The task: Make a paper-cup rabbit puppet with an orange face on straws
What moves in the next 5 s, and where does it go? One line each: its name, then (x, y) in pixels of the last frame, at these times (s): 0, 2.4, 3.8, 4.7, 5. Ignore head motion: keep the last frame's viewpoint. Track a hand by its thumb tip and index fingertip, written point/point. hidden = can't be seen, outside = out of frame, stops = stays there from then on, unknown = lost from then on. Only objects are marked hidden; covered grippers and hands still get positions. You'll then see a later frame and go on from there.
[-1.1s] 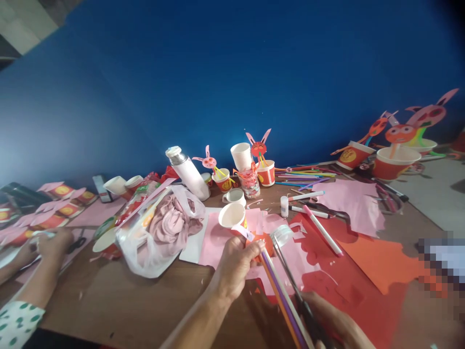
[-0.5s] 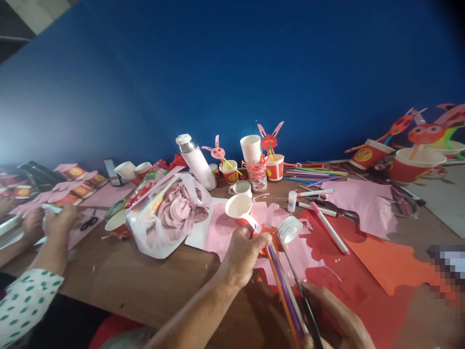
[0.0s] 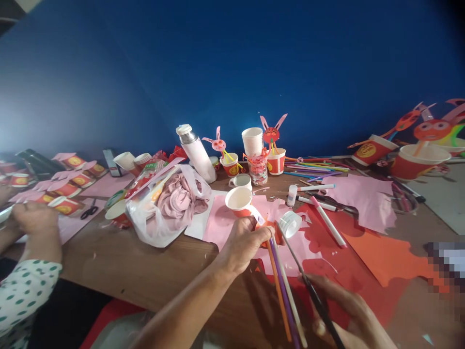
orange rabbit face on straws: (271, 238) (272, 234) (274, 228) (280, 229) (282, 229)
black-handled scissors: (309, 287) (310, 266) stops
clear tape roll: (289, 224) (296, 210) stops
left hand: (275, 232)/(282, 235) (274, 231)/(273, 241) (280, 224)/(282, 236) (277, 225)/(276, 235) (279, 225)/(280, 239)
right hand: (309, 310)/(299, 296) (331, 265)/(336, 280) (282, 227)/(282, 243) (288, 223)/(293, 240) (289, 221)/(295, 239)

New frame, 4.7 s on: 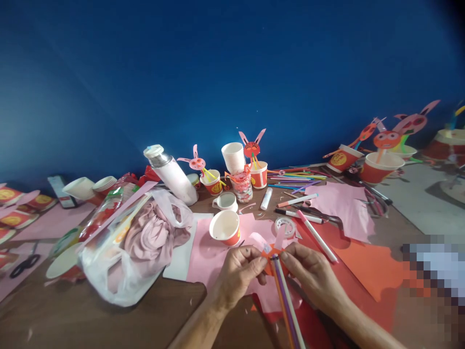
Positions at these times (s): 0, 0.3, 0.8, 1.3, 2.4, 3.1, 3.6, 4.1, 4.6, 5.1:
orange rabbit face on straws: (273, 260) (275, 259) (273, 254) (290, 237) (288, 248) (285, 245) (287, 247) stops
left hand: (269, 258)/(269, 268) (271, 259)/(274, 272) (271, 259)/(273, 270) (273, 260)/(268, 242) (297, 260)/(303, 272) unknown
right hand: (280, 252)/(288, 271) (282, 250)/(289, 269) (291, 243)/(289, 267) (294, 247)/(301, 265) (288, 237)/(290, 250) (286, 243)/(285, 252) (303, 227)/(299, 244) (300, 232)/(300, 245) (299, 233)/(301, 248) (299, 234)/(297, 246)

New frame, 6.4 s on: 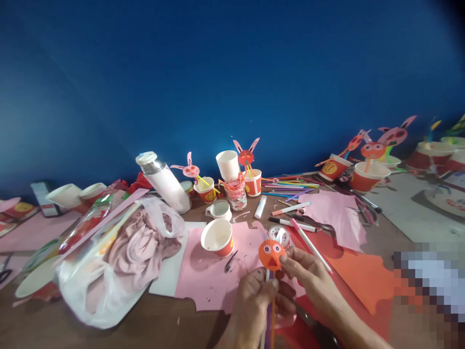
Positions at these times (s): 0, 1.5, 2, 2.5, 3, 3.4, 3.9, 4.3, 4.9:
orange rabbit face on straws: (272, 256) (258, 245) (257, 241) (203, 229) (206, 225) (205, 226) (185, 222) (201, 222) (218, 218)
clear tape roll: (278, 236) (278, 236) (278, 236) (278, 236) (284, 246) (289, 255) (289, 236) stops
left hand: (284, 277)/(285, 277) (270, 264)/(271, 264) (268, 265)/(273, 260) (214, 260)/(222, 263) (212, 248)/(217, 251) (217, 248)/(219, 249) (198, 240)/(201, 241) (209, 248)/(218, 248) (226, 245)/(229, 248)
right hand: (279, 255)/(282, 270) (279, 254)/(279, 264) (266, 295)/(272, 303) (292, 243)/(290, 253) (284, 251)/(273, 237) (293, 263)/(278, 240) (294, 247)/(287, 239) (239, 263)/(238, 266) (227, 272)/(231, 278)

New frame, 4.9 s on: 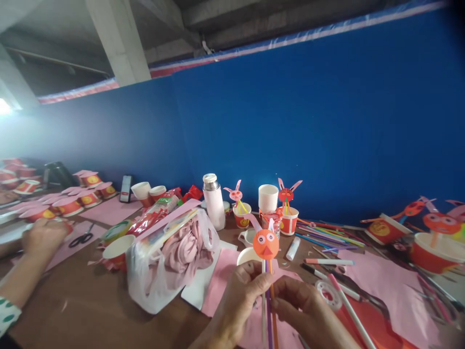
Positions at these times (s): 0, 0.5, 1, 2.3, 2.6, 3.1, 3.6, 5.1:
orange rabbit face on straws: (266, 245) (267, 245) (267, 245) (258, 206) (254, 220) (255, 227) (269, 224) (275, 228)
left hand: (274, 272)/(272, 277) (274, 270)/(272, 281) (271, 273)/(271, 284) (260, 228)/(260, 228) (253, 237)/(254, 240) (252, 243)/(256, 243) (246, 246)/(251, 244) (247, 248)/(255, 249)
right hand: (269, 299)/(272, 308) (268, 298)/(277, 307) (269, 298)/(275, 308) (258, 241)/(256, 243) (254, 248)/(252, 250) (251, 253)/(251, 258) (259, 246)/(255, 251) (258, 244)/(256, 253)

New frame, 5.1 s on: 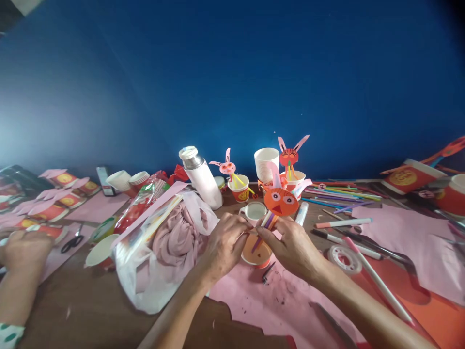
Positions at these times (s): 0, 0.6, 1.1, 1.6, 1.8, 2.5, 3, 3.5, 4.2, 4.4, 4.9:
orange rabbit face on straws: (280, 203) (299, 201) (274, 222) (268, 239) (266, 242) (265, 247) (264, 252) (267, 248) (289, 228) (283, 228) (281, 232)
red paper cup with holes in its base: (256, 250) (256, 247) (255, 267) (255, 268) (253, 267) (253, 268) (250, 264) (252, 265) (261, 264) (259, 267) (263, 269)
left hand: (247, 231)/(257, 230) (261, 271)/(239, 218) (256, 291)/(258, 240) (254, 294)/(259, 242) (255, 294)/(258, 241) (254, 294)/(257, 244) (253, 288)/(255, 243) (254, 290)/(257, 241) (245, 274)/(248, 238) (241, 276)/(249, 252) (243, 282)/(246, 266)
right hand: (261, 226)/(260, 235) (268, 221)/(266, 236) (257, 246)/(262, 258) (255, 252)/(257, 265) (254, 254)/(255, 267) (250, 256)/(249, 262) (248, 256)/(248, 269) (248, 258)/(253, 265) (255, 254)/(262, 267) (251, 256)/(256, 263) (252, 260)/(257, 271)

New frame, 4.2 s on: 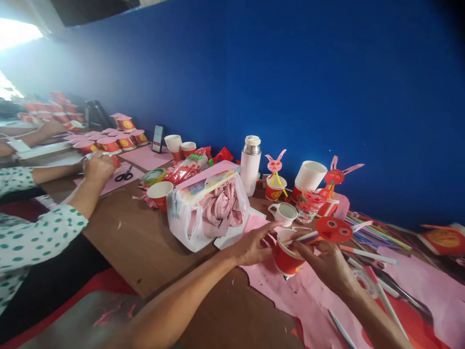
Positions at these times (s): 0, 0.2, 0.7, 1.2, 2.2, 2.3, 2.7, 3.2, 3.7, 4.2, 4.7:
orange rabbit face on straws: (333, 231) (330, 228) (326, 232) (320, 220) (312, 261) (309, 260) (301, 245) (308, 233) (297, 226) (297, 231) (309, 239)
red paper cup with holes in its base: (289, 253) (288, 254) (290, 257) (290, 259) (281, 267) (281, 266) (283, 263) (299, 272) (303, 279) stops
left hand: (276, 254)/(285, 228) (273, 254)/(285, 238) (273, 259)/(279, 248) (271, 259)/(277, 250) (260, 268)/(270, 269) (260, 267)/(270, 267) (270, 273)/(283, 259) (307, 246)/(311, 244) (304, 242)/(302, 242) (302, 247)/(303, 243) (306, 250)/(307, 246)
right hand: (294, 240)/(295, 254) (292, 240)/(291, 248) (292, 243)/(290, 255) (291, 237)/(296, 254) (295, 258)/(284, 262) (293, 259)/(283, 265) (288, 255)/(290, 269) (302, 256)/(298, 260) (311, 255)/(307, 264) (314, 258)/(308, 265) (311, 260)/(307, 261)

